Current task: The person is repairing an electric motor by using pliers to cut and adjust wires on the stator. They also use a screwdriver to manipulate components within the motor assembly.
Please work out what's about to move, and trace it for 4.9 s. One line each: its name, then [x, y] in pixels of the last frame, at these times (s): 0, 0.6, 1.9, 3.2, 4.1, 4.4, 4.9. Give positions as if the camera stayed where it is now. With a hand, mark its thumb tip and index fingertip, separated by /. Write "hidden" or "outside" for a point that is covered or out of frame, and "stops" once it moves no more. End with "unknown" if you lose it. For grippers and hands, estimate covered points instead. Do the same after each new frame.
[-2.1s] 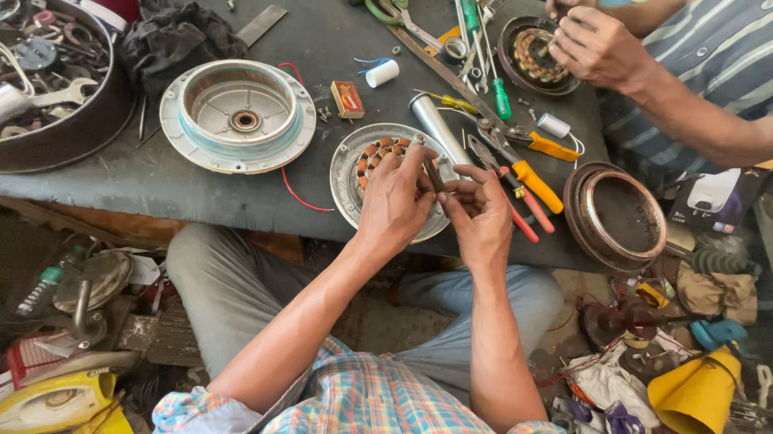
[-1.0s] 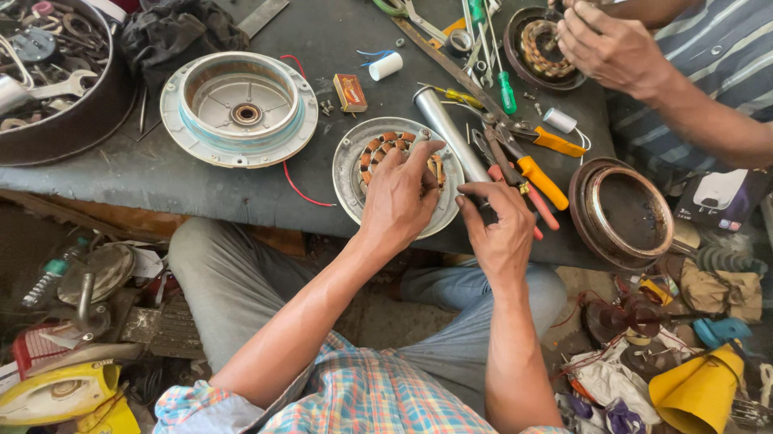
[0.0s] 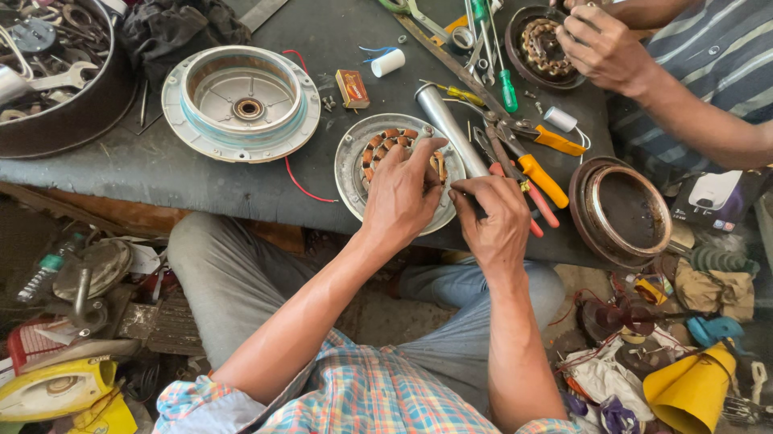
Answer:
left hand: [433, 186]/[443, 140] [438, 188]/[446, 123] stops

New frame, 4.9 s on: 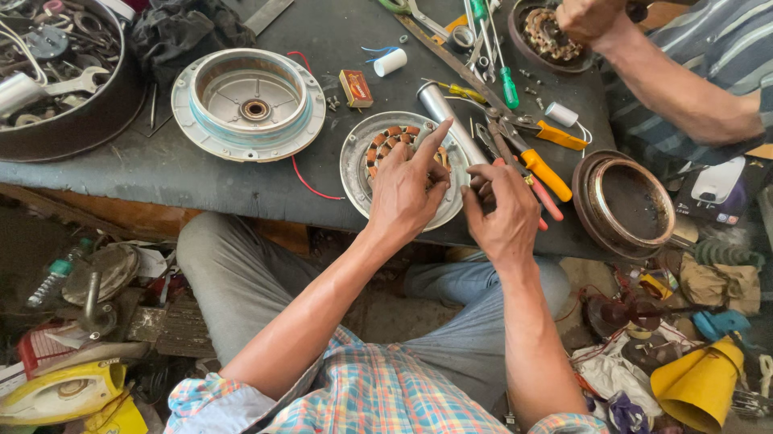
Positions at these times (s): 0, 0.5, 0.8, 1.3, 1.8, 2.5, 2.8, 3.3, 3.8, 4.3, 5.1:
left hand: [442, 185]/[446, 118] [442, 185]/[447, 118] [441, 183]/[445, 116] [442, 184]/[446, 117] [442, 183]/[446, 117] [441, 185]/[445, 119] [442, 185]/[446, 118] [442, 185]/[447, 118] [443, 185]/[446, 119] [443, 185]/[448, 120] [420, 201]/[415, 116]
right hand: [468, 188]/[473, 173] [462, 187]/[456, 192] [469, 183]/[471, 173] [458, 186]/[465, 185] [473, 188]/[482, 174] [461, 191]/[465, 181] [461, 190]/[470, 182] [460, 189]/[469, 181] [459, 189]/[469, 181] [456, 187]/[471, 182] [459, 207]/[462, 196]

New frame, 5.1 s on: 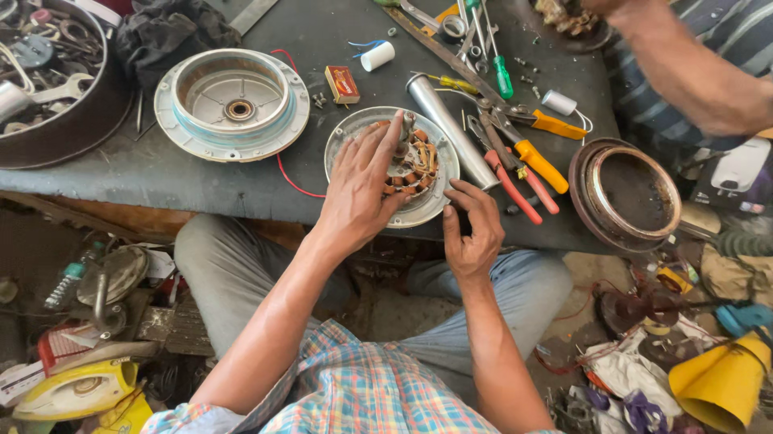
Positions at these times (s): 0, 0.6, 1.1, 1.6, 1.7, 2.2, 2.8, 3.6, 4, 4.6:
small yellow screwdriver: [451, 83] [451, 83] [451, 83] [451, 83] [451, 83] [451, 83] [437, 80] [461, 212] [451, 206] [439, 196]
left hand: [406, 198]/[394, 112] [390, 202]/[386, 110] [425, 208]/[387, 110] [420, 195]/[397, 113] [418, 195]/[397, 112] [421, 201]/[396, 122] [422, 198]/[397, 117] [427, 194]/[399, 112] stops
right hand: [447, 203]/[450, 192] [448, 208]/[448, 195] [445, 213]/[444, 202] [449, 212]/[443, 203] [451, 214]/[446, 202] [510, 127]/[508, 118] [449, 85]/[448, 75] [456, 216]/[450, 188] [452, 221]/[447, 193] [446, 220]/[442, 193]

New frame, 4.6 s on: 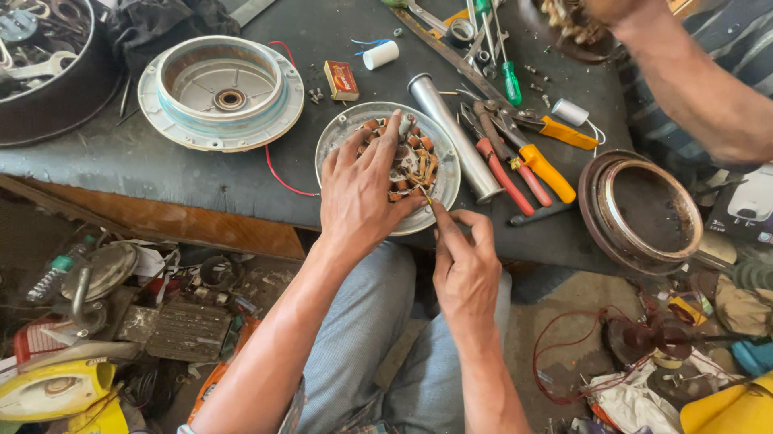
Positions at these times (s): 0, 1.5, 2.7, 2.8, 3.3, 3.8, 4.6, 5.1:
small yellow screwdriver: [431, 204] [450, 216] [442, 214] [443, 212] [439, 202] [429, 197] stops

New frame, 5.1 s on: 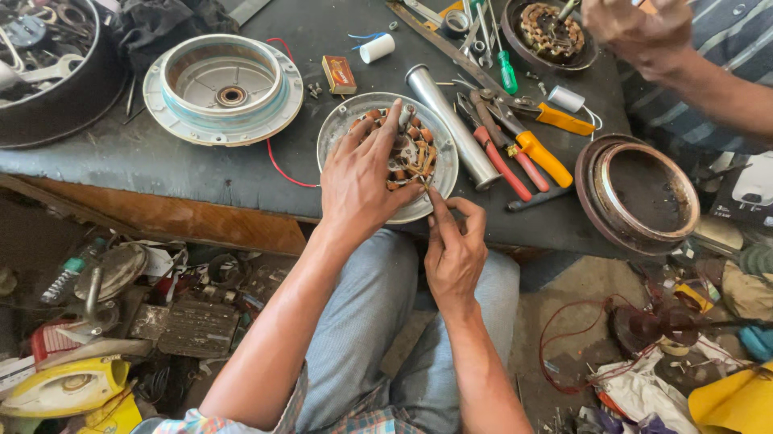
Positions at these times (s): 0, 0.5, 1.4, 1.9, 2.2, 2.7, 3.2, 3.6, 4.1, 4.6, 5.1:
small yellow screwdriver: [428, 188] [447, 214] [437, 56] stops
yellow-handled tin snips: [528, 122] [528, 122] [530, 124] [536, 102] [568, 132] [543, 182] [539, 179] [535, 175] [529, 158] [543, 179] [556, 193]
left hand: [421, 192]/[394, 96] [416, 187]/[391, 110] [413, 178]/[386, 115] [410, 177]/[384, 112] [416, 175]/[391, 112] [421, 179]/[394, 109] [420, 176]/[397, 106] [421, 176]/[397, 105] [421, 175]/[397, 102] [426, 177]/[396, 108] [426, 181]/[396, 114]
right hand: [435, 219]/[433, 190] [456, 232]/[454, 207] [530, 173]/[551, 102] [557, 137]/[553, 78] [600, 178]/[596, 118] [587, 224]/[569, 159] [594, 220]/[567, 153] [599, 219]/[565, 149] [584, 160]/[558, 122] [583, 212]/[582, 158] [593, 232]/[595, 176]

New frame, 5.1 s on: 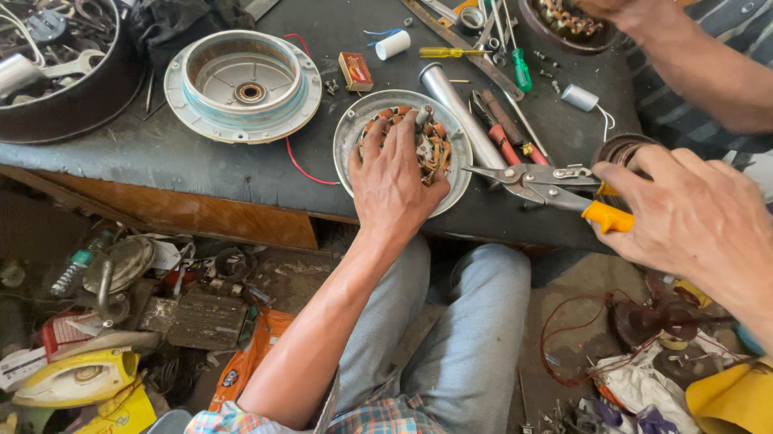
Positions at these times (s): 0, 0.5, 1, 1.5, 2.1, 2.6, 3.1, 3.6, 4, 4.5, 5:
yellow-handled tin snips: [565, 189] [569, 200] [558, 194] [553, 192] [541, 204] [538, 213] [533, 223] [527, 227] [519, 235] [522, 229] [528, 222]
right hand: [602, 228]/[604, 173] [603, 239]/[606, 178] [595, 236]/[583, 169] [606, 213]/[576, 168] [590, 238]/[567, 186] [558, 257]/[564, 207] [540, 257]/[556, 215] [530, 266]/[547, 220] [518, 270]/[530, 235] [522, 263]/[544, 223] [542, 259]/[558, 210]

